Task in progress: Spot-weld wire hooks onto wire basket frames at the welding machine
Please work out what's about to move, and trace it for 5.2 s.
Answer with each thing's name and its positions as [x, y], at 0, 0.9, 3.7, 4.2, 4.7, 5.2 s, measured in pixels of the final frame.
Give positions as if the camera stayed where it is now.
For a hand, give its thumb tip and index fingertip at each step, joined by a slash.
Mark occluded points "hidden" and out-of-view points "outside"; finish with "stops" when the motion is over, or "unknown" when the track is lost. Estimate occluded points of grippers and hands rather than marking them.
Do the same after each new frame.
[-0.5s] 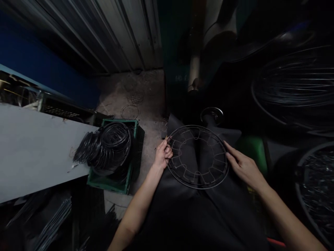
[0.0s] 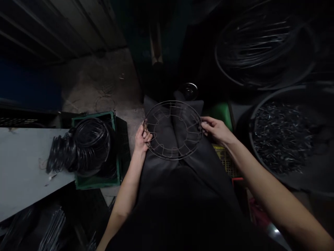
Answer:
round wire basket frame: [173, 130] [174, 132] [173, 138] stops
round wire grid with parallel bars: hidden hidden [91, 143] [118, 141] [179, 138] [173, 135]
left hand: [143, 125]/[147, 121] [145, 126]/[149, 126] [94, 144]/[92, 145] unknown
right hand: [200, 125]/[197, 119] [185, 156]/[203, 132] unknown

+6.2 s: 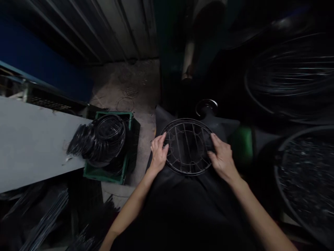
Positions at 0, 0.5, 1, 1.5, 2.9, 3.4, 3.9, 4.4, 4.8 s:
round wire basket frame: [188, 147] [189, 147] [190, 148] [191, 147] hidden [197, 130] [193, 131] [193, 131] [187, 126]
round wire grid with parallel bars: [188, 147] [190, 147] [191, 148] [191, 149] hidden [198, 140] [193, 140] [193, 140] [188, 134]
small wire hook: hidden hidden hidden hidden hidden hidden hidden [220, 154] outside
right hand: [210, 151]/[213, 134] [209, 157]/[216, 141] [210, 160]/[219, 144] [208, 163]/[219, 149] outside/[332, 177] unknown

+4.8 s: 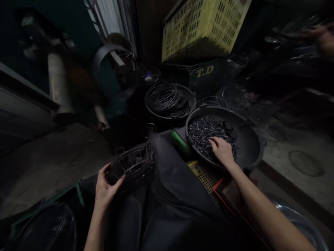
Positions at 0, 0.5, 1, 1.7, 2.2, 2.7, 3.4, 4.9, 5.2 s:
round wire basket frame: [130, 165] [133, 171] [143, 173] [146, 186] [144, 193] [144, 197] [140, 209] [140, 165] [122, 170]
round wire grid with parallel bars: [133, 172] [132, 184] [144, 184] [144, 200] [141, 210] [140, 213] [137, 221] [143, 175] [124, 178]
small wire hook: [210, 139] [177, 141] [163, 156] [166, 174] [163, 182] [163, 187] [157, 203] hidden hidden
left hand: [123, 176]/[110, 164] [104, 189]/[100, 180] [120, 194]/[116, 187] [118, 202]/[117, 190] [116, 209]/[116, 191] [116, 211]/[115, 192] [112, 218]/[116, 189] [113, 189]/[101, 178] [115, 181]/[100, 168]
right hand: [208, 141]/[207, 140] [181, 143]/[177, 141] [164, 157]/[162, 155] [166, 170]/[164, 170] [164, 180]/[162, 182] [163, 187]/[163, 187] [163, 206]/[152, 202] [190, 144]/[188, 141] [227, 138]/[227, 134]

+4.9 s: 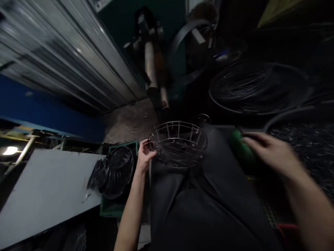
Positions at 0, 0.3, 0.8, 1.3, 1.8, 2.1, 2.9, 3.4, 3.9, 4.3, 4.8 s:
round wire basket frame: [177, 143] [161, 142] [174, 146] [173, 146] [177, 142] [172, 142] [169, 142] [170, 143] [161, 130] [155, 120] [158, 126]
round wire grid with parallel bars: [178, 152] [162, 148] [175, 153] [174, 153] [178, 149] [173, 148] [169, 147] [169, 148] [160, 135] [154, 126] [160, 132]
small wire hook: hidden hidden hidden hidden [211, 152] [190, 150] [173, 142] [172, 144] [161, 132] [155, 123] [165, 120]
left hand: [154, 152]/[147, 141] [155, 148]/[147, 135] [165, 148]/[160, 134] [162, 154]/[158, 136] [165, 149]/[164, 133] [162, 149]/[166, 133] [164, 148]/[167, 135] [164, 147]/[167, 136] [153, 141]/[154, 128] [149, 133]/[148, 120] [152, 135]/[150, 123]
right hand: [244, 142]/[242, 138] [329, 154]/outside unknown

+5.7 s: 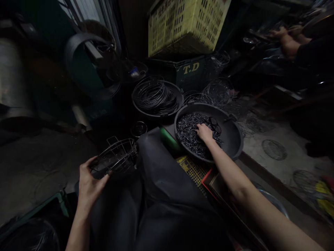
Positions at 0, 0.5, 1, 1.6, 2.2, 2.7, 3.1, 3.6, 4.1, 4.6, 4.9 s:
round wire basket frame: [114, 158] [110, 166] [117, 169] [112, 170] [105, 170] [99, 163] [93, 155] [88, 148] [87, 145] stops
round wire grid with parallel bars: [116, 165] [113, 174] [121, 177] [115, 177] [107, 176] [101, 170] [95, 162] [89, 155] [88, 152] stops
small wire hook: hidden hidden hidden [116, 166] [110, 167] [101, 164] [95, 158] [90, 152] [89, 149] stops
left hand: [110, 170]/[95, 157] [105, 176]/[93, 162] [109, 180]/[104, 163] [109, 181]/[104, 165] [101, 179]/[98, 163] [95, 179]/[91, 162] [89, 173]/[81, 156] [85, 165]/[75, 151] [86, 160]/[75, 150] [84, 159]/[74, 148] [85, 158]/[74, 147]
right hand: [196, 130]/[196, 128] [207, 121]/[208, 120] [168, 149]/[167, 146] [113, 169]/[119, 167] [106, 169]/[115, 165] [99, 166]/[105, 162] [94, 160]/[99, 158] [90, 154]/[93, 152] [90, 151]/[91, 150] stops

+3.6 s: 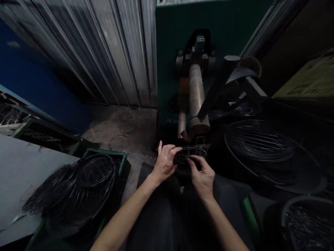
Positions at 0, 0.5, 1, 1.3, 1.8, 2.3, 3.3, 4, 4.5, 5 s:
round wire basket frame: [188, 152] [189, 149] [189, 148] [188, 147] [187, 147] [187, 146] [186, 146] [184, 143] [185, 143] [187, 144]
round wire grid with parallel bars: [185, 158] [186, 155] [186, 154] [185, 154] [184, 153] [185, 152] [184, 152] [184, 149] stops
left hand: [173, 161]/[180, 148] [176, 158]/[181, 147] [176, 157]/[181, 145] [177, 156]/[181, 144] [177, 154]/[181, 143] [177, 154]/[180, 146] [174, 152]/[180, 146] [175, 151]/[181, 148] [176, 151]/[181, 149] [180, 152]/[182, 143]

